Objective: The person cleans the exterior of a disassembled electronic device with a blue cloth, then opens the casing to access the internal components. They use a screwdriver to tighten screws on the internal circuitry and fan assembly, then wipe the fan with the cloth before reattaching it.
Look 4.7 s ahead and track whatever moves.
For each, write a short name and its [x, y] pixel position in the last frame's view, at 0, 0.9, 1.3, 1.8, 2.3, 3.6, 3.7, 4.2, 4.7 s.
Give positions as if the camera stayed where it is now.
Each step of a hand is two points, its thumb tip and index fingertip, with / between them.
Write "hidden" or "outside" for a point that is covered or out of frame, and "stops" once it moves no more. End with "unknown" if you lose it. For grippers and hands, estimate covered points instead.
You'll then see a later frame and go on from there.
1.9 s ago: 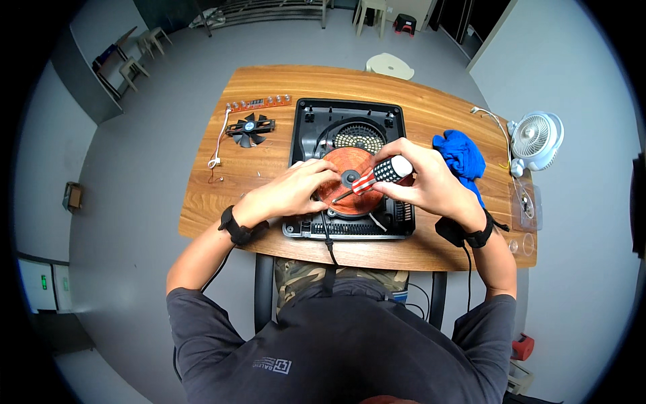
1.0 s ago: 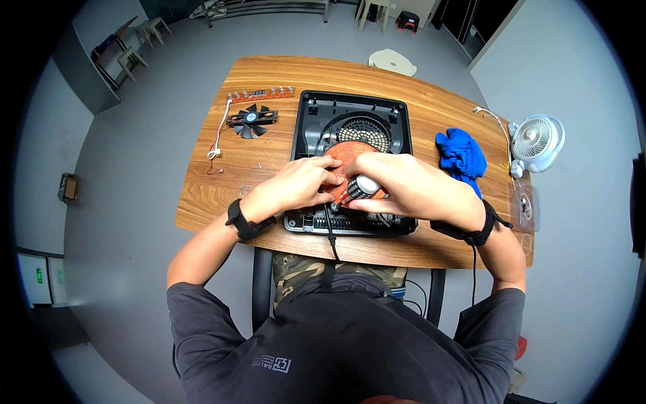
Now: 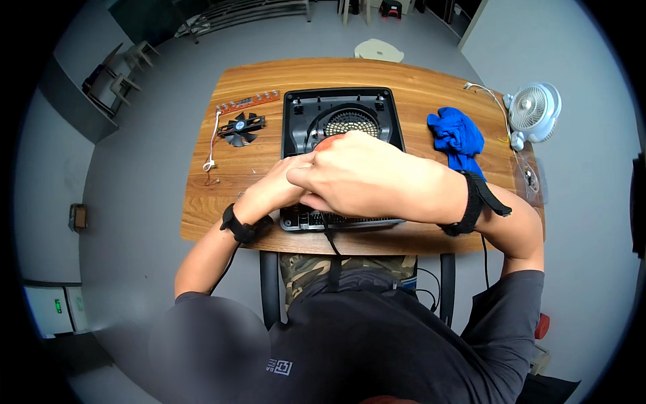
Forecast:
left hand: [326, 192]/[330, 167] [311, 196]/[316, 172] [309, 197]/[314, 173] [305, 199]/[309, 173] [307, 197]/[313, 170] [313, 186]/[317, 168] [319, 187]/[324, 169] [326, 189]/[332, 170] [321, 183]/[328, 165]
right hand: [310, 197]/[316, 180] [308, 202]/[303, 187] [309, 199]/[300, 180] [303, 191]/[300, 176] [307, 199]/[305, 191] [312, 209]/[309, 202] [312, 211]/[308, 204] [327, 208]/[310, 196] [322, 206]/[314, 187]

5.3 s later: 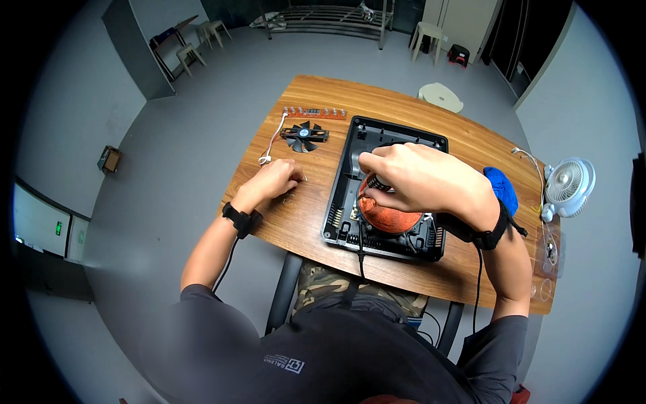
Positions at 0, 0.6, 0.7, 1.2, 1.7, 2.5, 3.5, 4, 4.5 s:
stars-and-stripes screwdriver: [371, 183] [391, 181] [394, 182] [413, 171] [430, 158] [430, 168] [431, 168] [450, 170] [461, 173]
small metal screw: [305, 179] hidden hidden hidden [379, 162] [382, 179] [386, 183] [414, 180] [440, 182]
left hand: [296, 185]/[299, 177] [303, 176]/[298, 176] [303, 175]/[298, 176] [299, 167]/[296, 168] [365, 172]/[366, 163] [377, 181]/[384, 171] [379, 187]/[386, 176] [391, 194]/[403, 163] [389, 218]/[411, 180]
right hand: [376, 190]/[381, 171] [399, 187]/[402, 171] [403, 187]/[405, 170] [417, 179]/[417, 162] [435, 163]/[438, 147] [436, 176]/[440, 158] [434, 176]/[440, 159] [452, 176]/[459, 160] [464, 178]/[470, 163]

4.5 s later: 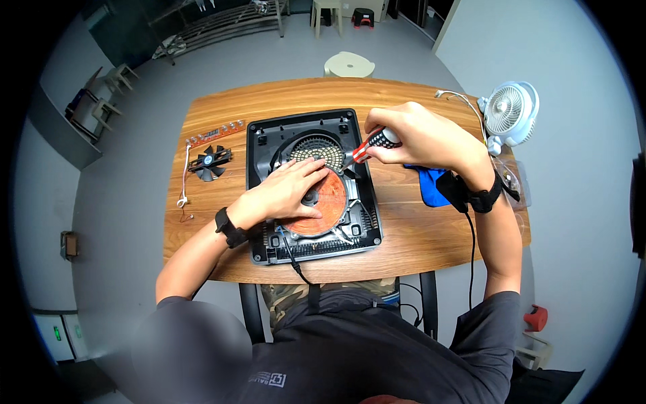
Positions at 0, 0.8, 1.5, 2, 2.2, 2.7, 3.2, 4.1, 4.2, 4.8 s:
stars-and-stripes screwdriver: [367, 148] [352, 148] [345, 150] [341, 150] [344, 159] [343, 157] [342, 159] [346, 149] [346, 152] [340, 153]
right hand: [372, 153]/[376, 132] [356, 155]/[359, 135] [338, 137]/[359, 126] [334, 138]/[332, 124] [324, 136]/[344, 126] [331, 139]/[344, 128] [328, 143]/[335, 127] [345, 143]/[347, 123] [343, 143]/[347, 125] [339, 143]/[342, 127]

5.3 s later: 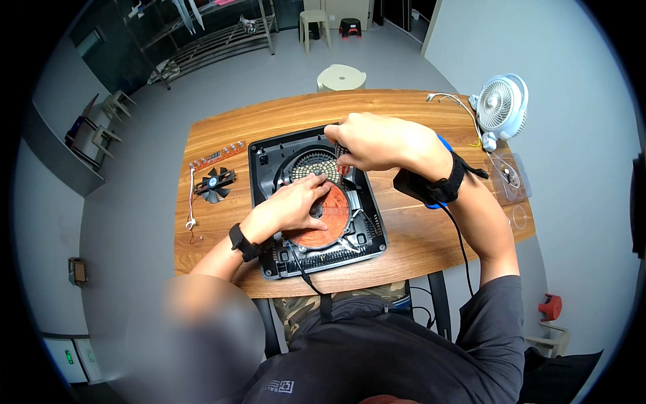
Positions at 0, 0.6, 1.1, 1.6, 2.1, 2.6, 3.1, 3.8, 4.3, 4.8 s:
stars-and-stripes screwdriver: [342, 163] [341, 163] [376, 125] [393, 130] [401, 153] [389, 164] [397, 177] [395, 183] stops
left hand: [322, 227]/[328, 182] [323, 227]/[329, 182] [324, 219]/[328, 178] [361, 174]/[362, 153] [405, 164]/[406, 162] [407, 187]/[401, 173] [405, 187]/[404, 193] [275, 192]/[280, 189] [206, 198]/[204, 188] [200, 191]/[207, 180]
right hand: [341, 164]/[345, 144] [340, 157]/[348, 137] [381, 127]/[393, 111] [397, 131]/[407, 122] [400, 168]/[409, 158] [398, 193]/[407, 177] [394, 192]/[405, 179] [395, 185]/[409, 179] [352, 185]/[365, 181] [346, 193]/[356, 183]

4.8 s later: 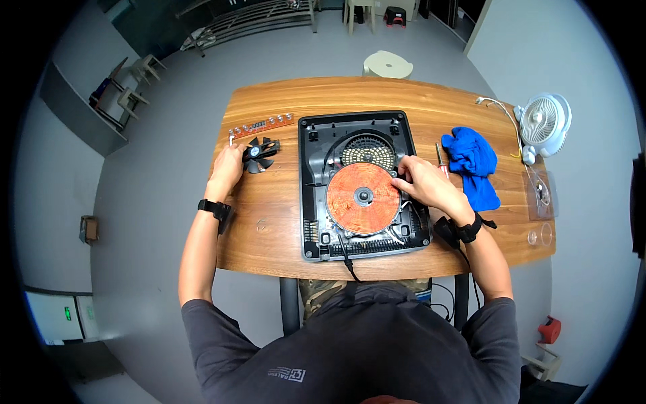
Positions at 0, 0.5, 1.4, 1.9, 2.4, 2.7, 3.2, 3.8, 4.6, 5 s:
black cooling fan: [258, 154] [252, 139] [280, 74] [381, 117] [401, 129] [415, 157] [403, 169] [395, 181] [388, 156] [395, 153]
blue cloth: [471, 161] [471, 161] [471, 161] [465, 162] [472, 149] [457, 141] [436, 150] [429, 158] [427, 148] [430, 147]
left hand: [237, 159]/[245, 149] [238, 151]/[239, 136] [283, 102]/[291, 101] [377, 139]/[383, 136] [400, 164]/[398, 137] [417, 179]/[413, 137] [412, 187]/[416, 160] [403, 181]/[409, 169] [392, 157]/[395, 154] [393, 153]/[396, 139]
right hand: [394, 183]/[405, 173] [392, 184]/[401, 175] [391, 182]/[400, 175] [460, 155]/[465, 140] [481, 126]/[484, 130] [432, 145]/[434, 137] [411, 152]/[416, 111] [415, 171]/[422, 123] [415, 154]/[418, 123] [419, 152]/[414, 139]

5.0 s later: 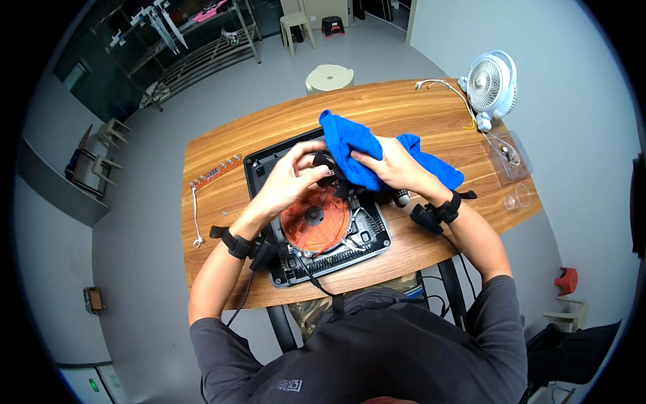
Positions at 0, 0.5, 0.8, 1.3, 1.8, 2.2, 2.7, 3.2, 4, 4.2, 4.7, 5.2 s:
black cooling fan: [328, 168] [330, 167] [316, 163] [323, 173] [330, 163] [329, 163] [326, 162] [326, 161] [321, 154] [311, 152] [314, 159] [328, 164]
blue cloth: [360, 150] [357, 147] [347, 151] [355, 147] [361, 150] [365, 155] [373, 155] [369, 159] [378, 147] [362, 149] [357, 157] [377, 141]
left hand: [325, 168]/[328, 153] [331, 174]/[332, 165] [327, 170]/[329, 158] [319, 174]/[314, 166] [326, 168]/[319, 161] [331, 169]/[325, 160] [317, 163]/[312, 157] [321, 163]/[318, 158] [313, 155]/[304, 152] [310, 154]/[301, 152] [319, 165]/[309, 157] [326, 165]/[321, 164]
right hand: [351, 159]/[346, 147] [355, 153]/[347, 135] [344, 171]/[340, 154] [362, 147]/[358, 133] [356, 151]/[344, 133] [345, 164]/[341, 148] [353, 154]/[355, 144] [344, 165]/[335, 148] [364, 131]/[357, 123] [360, 140]/[353, 122] [347, 162]/[344, 150] [370, 125]/[369, 116]

